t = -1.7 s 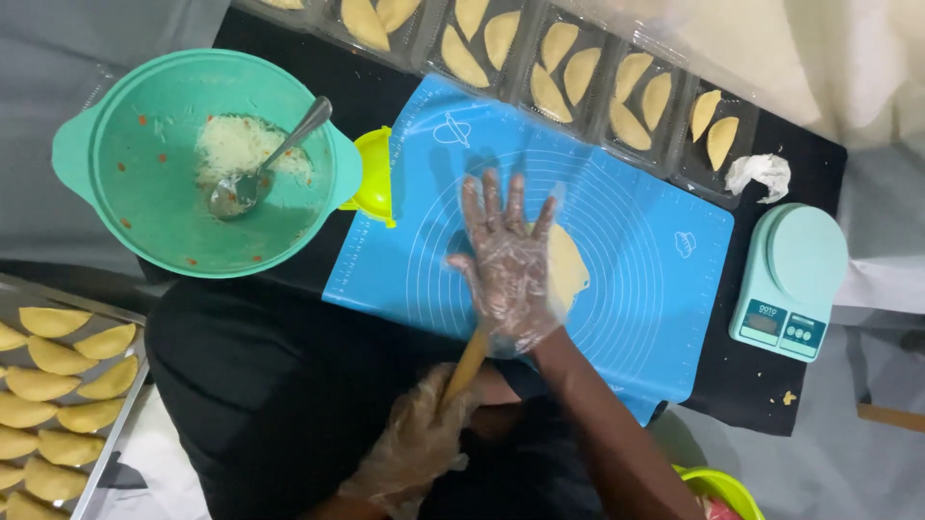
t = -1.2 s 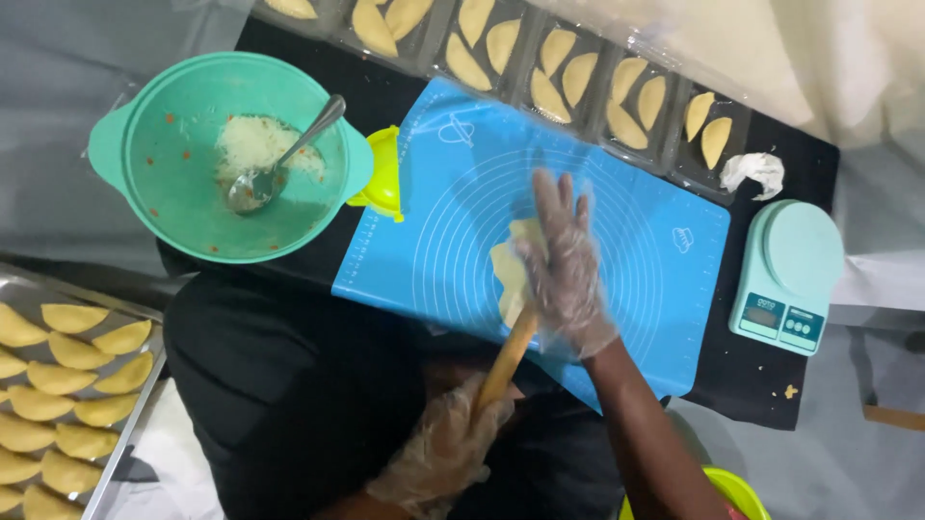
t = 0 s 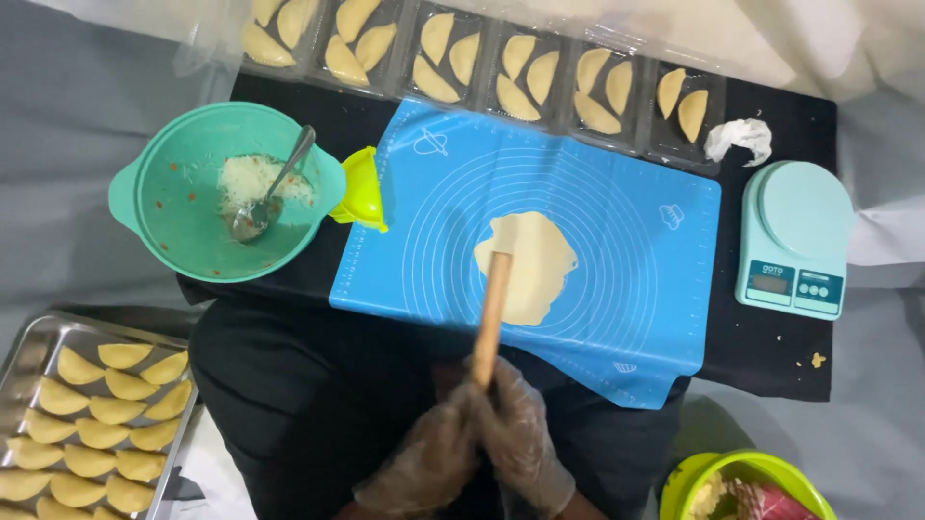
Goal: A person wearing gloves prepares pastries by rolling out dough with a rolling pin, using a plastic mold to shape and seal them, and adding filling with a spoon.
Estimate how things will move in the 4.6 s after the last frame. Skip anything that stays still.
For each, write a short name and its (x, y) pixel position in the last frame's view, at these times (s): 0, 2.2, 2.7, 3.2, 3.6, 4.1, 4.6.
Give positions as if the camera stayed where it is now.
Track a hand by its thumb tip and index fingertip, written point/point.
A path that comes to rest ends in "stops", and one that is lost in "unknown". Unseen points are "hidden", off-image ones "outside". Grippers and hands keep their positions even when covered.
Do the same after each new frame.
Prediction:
wooden rolling pin: (490, 325) (464, 344) (655, 284) (667, 249) (670, 241) (713, 246) (713, 246)
lime green pastry mold: (360, 189) (360, 189) (360, 189) (360, 189) (350, 173) (385, 210) (610, 340)
left hand: (472, 420)/(475, 413) (511, 258)/(476, 176) unknown
right hand: (468, 389)/(472, 361) (456, 387)/(461, 360) (631, 323)/(650, 320) (654, 286)/(688, 268) (651, 282)/(679, 260) (596, 307)/(609, 279) (684, 385)/(691, 285)

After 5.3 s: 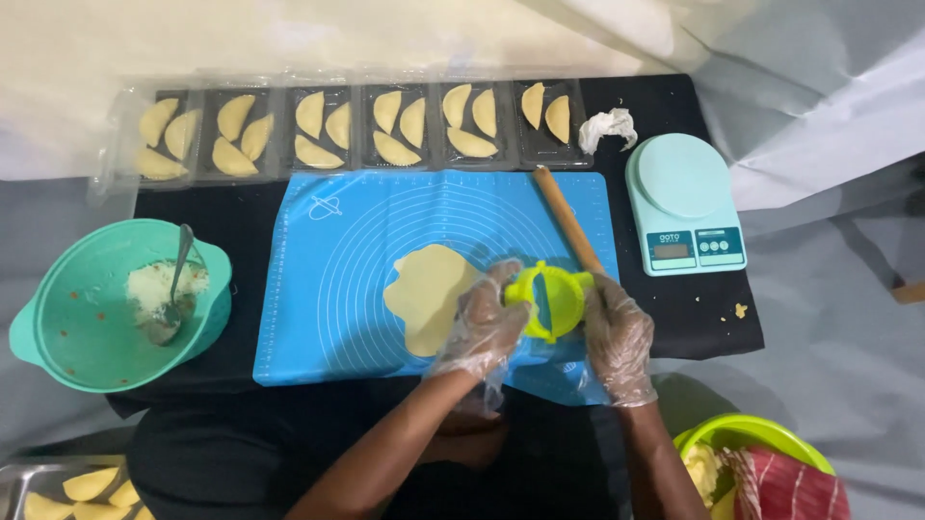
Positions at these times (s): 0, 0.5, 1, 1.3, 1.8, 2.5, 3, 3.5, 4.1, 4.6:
flat dough sheet: (431, 296) (431, 296) (430, 298) (429, 298) (429, 297) (423, 305) (443, 331) (524, 285) (530, 236) (542, 235)
lime green pastry mold: (549, 300) (529, 240) (540, 232) stops
left hand: (530, 304)/(520, 268) (491, 225)/(491, 204) (401, 248)/(401, 233) (405, 241)/(406, 228) (407, 246)/(408, 236) (401, 252)/(403, 245) (419, 299)/(428, 295) (504, 245)/(509, 247) (516, 188)/(518, 189) (522, 195)/(528, 198)
right hand: (587, 287)/(590, 278) (571, 232)/(576, 223) (466, 274)/(469, 269) (454, 262)/(464, 258) (451, 254)/(459, 258) (433, 275)/(436, 272) (482, 321)/(476, 315) (554, 266)/(559, 266) (562, 200)/(564, 199) (570, 206)/(571, 210)

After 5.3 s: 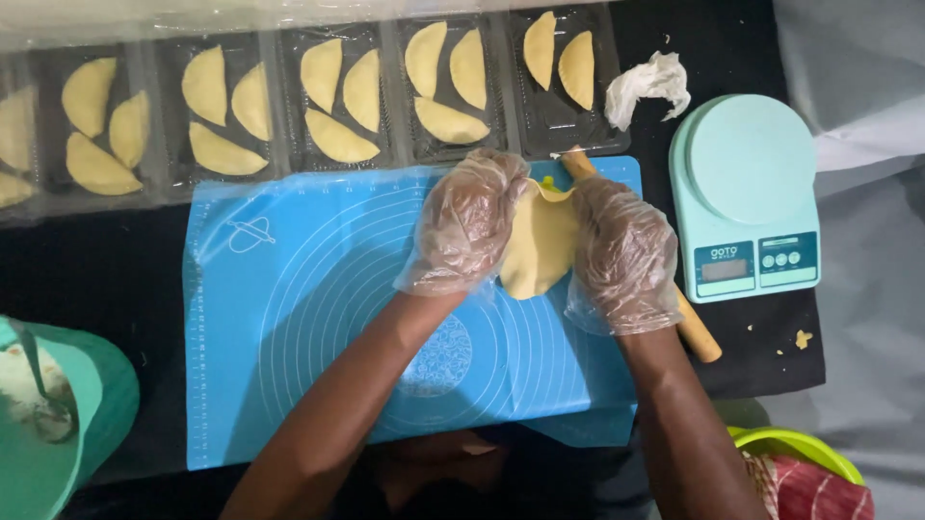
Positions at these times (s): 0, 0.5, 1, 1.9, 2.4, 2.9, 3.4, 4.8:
flat dough sheet: (539, 240) (526, 278) (523, 304) (512, 352) outside outside outside outside
lime green pastry mold: (549, 185) (549, 185) (534, 214) (505, 271) (446, 431) (397, 420) (417, 427) (430, 450)
left hand: (526, 185)/(517, 194) (518, 213)/(500, 211) (502, 278)/(515, 235) (501, 382)/(493, 284) outside/(372, 510) outside outside outside
right hand: (574, 188)/(580, 188) (551, 228)/(554, 224) (541, 268)/(551, 260) (504, 435)/(546, 300) outside outside outside outside/(433, 515)

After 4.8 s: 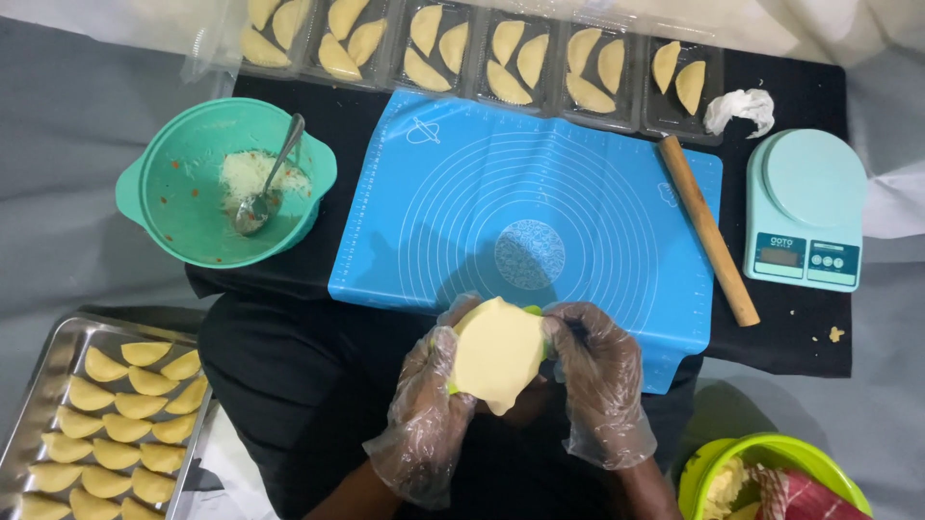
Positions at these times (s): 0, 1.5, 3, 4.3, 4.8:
flat dough sheet: (497, 354) (491, 343) (479, 343) (474, 342) (470, 329)
lime green pastry mold: (496, 351) (490, 342) (479, 342) (453, 351) (451, 347)
left hand: (441, 332)/(478, 299) (430, 329)/(471, 296) (425, 320)/(465, 295) (407, 316)/(461, 289) (427, 336)/(454, 293)
right hand: (550, 321)/(548, 318) (539, 328)/(532, 336) (525, 345)/(523, 309) (519, 333)/(514, 308) (459, 363)/(490, 304)

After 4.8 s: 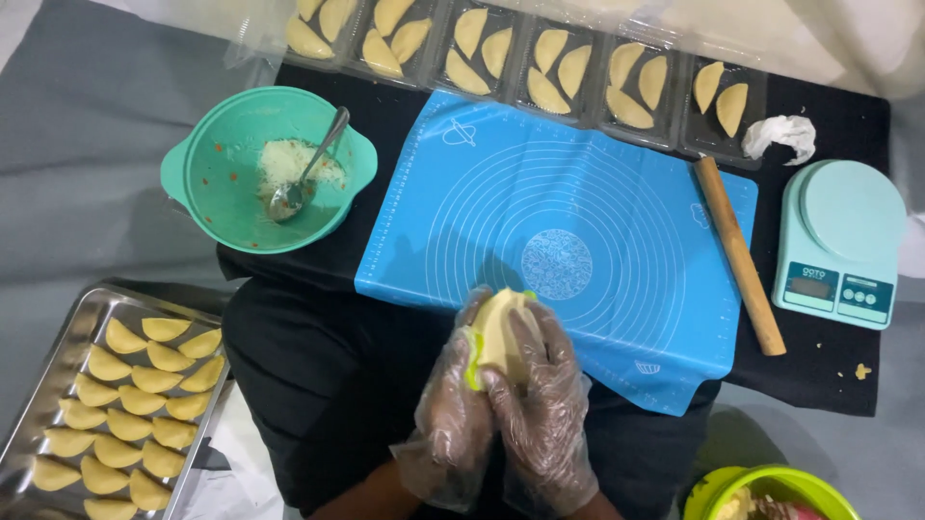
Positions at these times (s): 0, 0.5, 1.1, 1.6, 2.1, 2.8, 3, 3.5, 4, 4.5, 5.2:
flat dough sheet: (503, 335) (507, 331) (498, 336) (541, 290) (555, 267) (550, 260) (552, 260) (551, 261) (555, 256) stops
lime green pastry mold: (481, 351) (481, 343) (496, 334) (543, 286) (552, 265) (555, 246) stops
left hand: (458, 338)/(487, 298) (454, 334)/(475, 293) (476, 347)/(457, 302) (505, 301)/(509, 254) (526, 235)/(531, 201) (519, 220)/(526, 199) (520, 223)/(527, 203) (526, 218)/(534, 202) (534, 212)/(540, 203) (544, 207)/(549, 205) (554, 216)/(554, 221)
right hand: (490, 368)/(526, 312) (485, 367)/(554, 298) (538, 358)/(550, 331) (578, 284)/(582, 272) (571, 240)/(574, 237) (573, 226)/(571, 223) (576, 227)/(574, 225) (568, 233)/(577, 230) (571, 220)/(570, 221) (579, 221)/(575, 219) (575, 214)/(578, 212)

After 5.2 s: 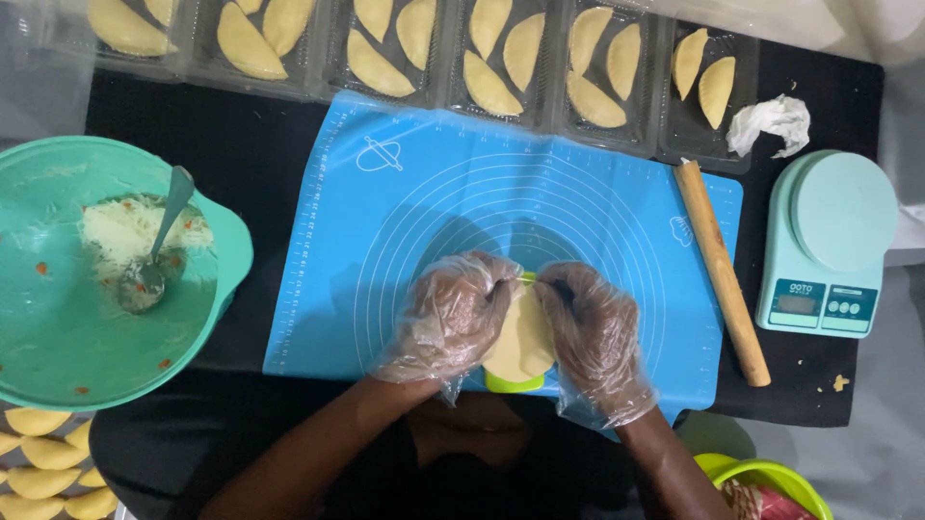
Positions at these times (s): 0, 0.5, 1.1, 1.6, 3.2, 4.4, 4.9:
flat dough sheet: (520, 334) (520, 332) (513, 336) (515, 340) (514, 390) (418, 499) (357, 374)
lime green pastry mold: (517, 334) (517, 334) (517, 334) (517, 334) (511, 408) outside (329, 427)
left hand: (510, 273)/(510, 274) (502, 281)/(510, 279) (512, 297)/(520, 279) (492, 308)/(508, 284) (442, 417)/(465, 419) (387, 495)/(469, 463) (339, 398)/(379, 330)
right hand: (536, 278)/(539, 275) (542, 275)/(541, 273) (539, 297)/(541, 293) (544, 311)/(528, 287) (496, 430)/(538, 330) outside/(437, 474) outside/(215, 467)

